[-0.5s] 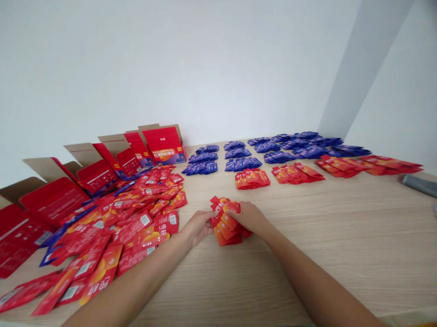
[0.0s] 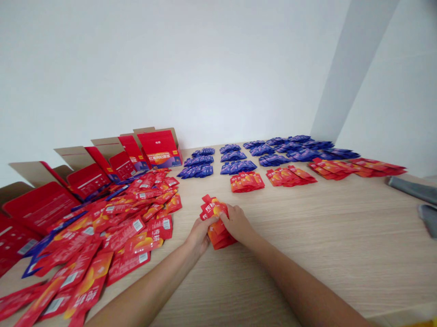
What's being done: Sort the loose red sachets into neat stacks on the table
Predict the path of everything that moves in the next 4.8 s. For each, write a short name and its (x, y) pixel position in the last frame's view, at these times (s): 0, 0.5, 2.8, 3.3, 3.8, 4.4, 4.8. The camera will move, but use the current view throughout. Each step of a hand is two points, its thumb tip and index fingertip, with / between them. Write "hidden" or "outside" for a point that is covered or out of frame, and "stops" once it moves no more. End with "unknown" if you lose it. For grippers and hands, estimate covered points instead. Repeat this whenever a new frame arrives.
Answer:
stack of red sachets: (218, 224) (213, 214) (207, 189) (203, 188) (199, 188) stops
left hand: (220, 217)/(219, 212) (218, 216)/(206, 201) (202, 191)/(206, 189) unknown
right hand: (221, 213)/(222, 206) (217, 214)/(221, 193) unknown

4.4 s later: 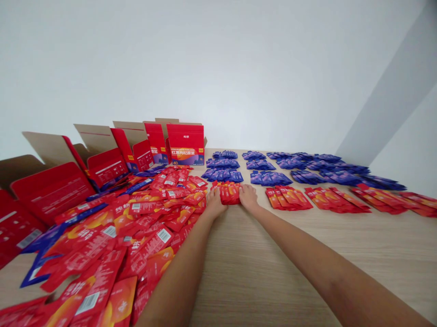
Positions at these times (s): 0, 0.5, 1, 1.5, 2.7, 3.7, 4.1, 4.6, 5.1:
red sachet: (193, 242) (193, 242) (193, 242) (193, 242) (193, 242) (193, 242) (193, 242) (200, 255) (226, 272)
left hand: (226, 207)/(219, 187) (221, 206)/(219, 187) (211, 197)/(212, 188) (207, 191)/(206, 185) (192, 194)/(189, 189) (191, 194)/(186, 191) (195, 197)/(190, 191) (195, 199)/(190, 193) (198, 208)/(191, 203)
right hand: (241, 189)/(240, 186) (239, 190)/(239, 186) (216, 194)/(213, 194) (216, 196)/(215, 193) (226, 202)/(227, 191) (229, 225)/(224, 212) (218, 259)/(208, 240) (215, 273)/(203, 256) (246, 285)/(230, 269)

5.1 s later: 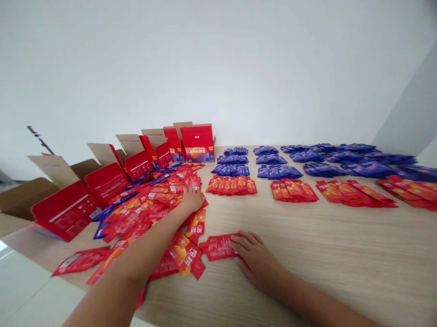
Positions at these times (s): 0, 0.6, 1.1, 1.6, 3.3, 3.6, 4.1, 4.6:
red sachet: (221, 246) (247, 258) (267, 223) (269, 229) (254, 227) stops
gray cloth pouch: hidden hidden hidden outside (326, 256) (320, 226) (156, 200) (119, 215)
left hand: (205, 197)/(200, 194) (204, 202)/(200, 196) (247, 214)/(246, 217) (286, 253)/(280, 247) (256, 230)/(249, 241) (300, 227)/(292, 211) (184, 188)/(185, 188) unknown
right hand: (238, 258)/(227, 245) (266, 267)/(252, 256) (278, 220)/(276, 234) (276, 231)/(278, 240) (346, 282)/(336, 275) (320, 205)/(325, 204) (277, 230)/(272, 216) (274, 234)/(267, 224)

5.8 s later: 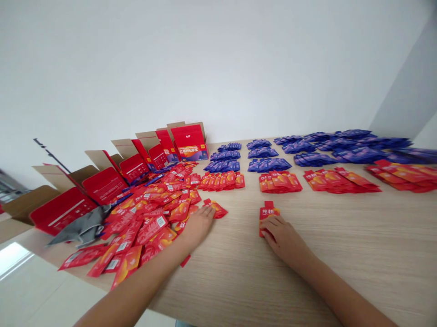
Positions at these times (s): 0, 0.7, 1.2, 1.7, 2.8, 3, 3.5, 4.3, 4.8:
red sachet: (215, 209) (250, 227) (249, 228) (250, 227) (250, 226) (250, 226) (246, 230) (254, 229) (254, 229)
red sachet: hidden (188, 220) (188, 218) (223, 225) (237, 228) (238, 229) (236, 234) stops
red sachet: hidden hidden hidden (188, 219) (188, 219) (188, 219) (188, 219) (210, 220) (246, 232)
left hand: (209, 219)/(215, 212) (256, 261)/(263, 247) (190, 214)/(185, 204) (227, 239)/(226, 226) (252, 242)/(253, 225) (252, 232)/(254, 217) (245, 223)/(248, 209) (209, 225)/(215, 216) (234, 230)/(247, 227)
right hand: (265, 230)/(258, 229) (266, 238)/(253, 223) (264, 234)/(255, 221) (261, 234)/(255, 222) (260, 239)/(252, 223) (262, 239)/(255, 222) (248, 248)/(243, 223) (255, 233)/(250, 225) (257, 225)/(251, 232)

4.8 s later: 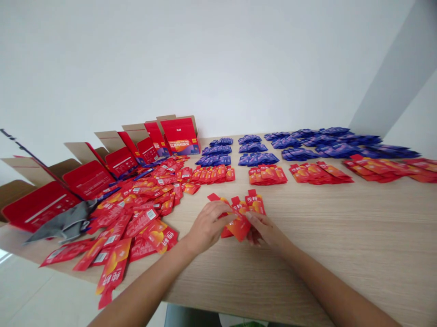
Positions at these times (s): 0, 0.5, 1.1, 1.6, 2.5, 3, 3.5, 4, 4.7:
red sachet: (232, 219) (238, 204) (256, 207) (255, 207) (255, 207) (255, 207) (255, 207) (255, 207) hidden
red sachet: (190, 188) (190, 188) (191, 189) (193, 202) (247, 204) (240, 205) (245, 208) (250, 210) (251, 201)
red sachet: hidden hidden hidden hidden hidden (176, 193) (176, 193) (176, 195) (245, 213)
left hand: (223, 219)/(235, 216) (248, 216)/(250, 227) (197, 191)/(192, 185) (196, 213)/(199, 202) (243, 221)/(239, 212) (250, 225)/(243, 241) (190, 205)/(189, 208) (171, 205)/(171, 207) (263, 232)/(261, 232)
right hand: (244, 214)/(239, 221) (246, 213)/(251, 221) (263, 205)/(266, 218) (267, 203)/(268, 211) (246, 212)/(246, 223) (245, 216)/(254, 230) (252, 213)/(255, 222) (254, 208)/(252, 211) (252, 207)/(250, 215)

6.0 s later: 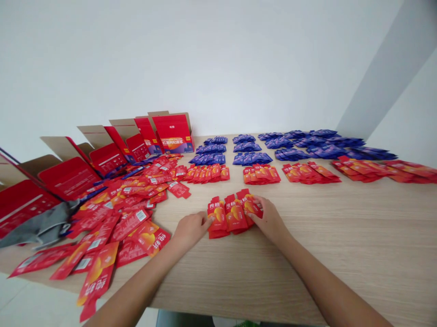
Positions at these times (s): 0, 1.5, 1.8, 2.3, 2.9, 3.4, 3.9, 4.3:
red sachet: hidden (255, 202) (256, 202) (271, 203) stops
red sachet: (218, 226) (212, 215) (212, 216) (212, 217) (212, 218) (235, 220) stops
red sachet: (216, 215) (219, 206) (220, 207) (220, 207) (219, 206) hidden hidden hidden
red sachet: (179, 190) (179, 190) (179, 190) (179, 190) (179, 190) (179, 190) (180, 190) (192, 189)
left hand: (211, 217)/(205, 225) (220, 221)/(221, 208) (220, 221)/(221, 208) (217, 220)/(217, 205) (208, 220)/(212, 202) (231, 213)/(237, 200) (195, 196)/(183, 184) (192, 197)/(190, 188)
right hand: (250, 212)/(252, 198) (242, 222)/(237, 207) (236, 226)/(232, 212) (250, 217)/(248, 208) (232, 231)/(223, 219) (231, 230)/(230, 207) (232, 229)/(230, 214) (233, 227)/(231, 216)

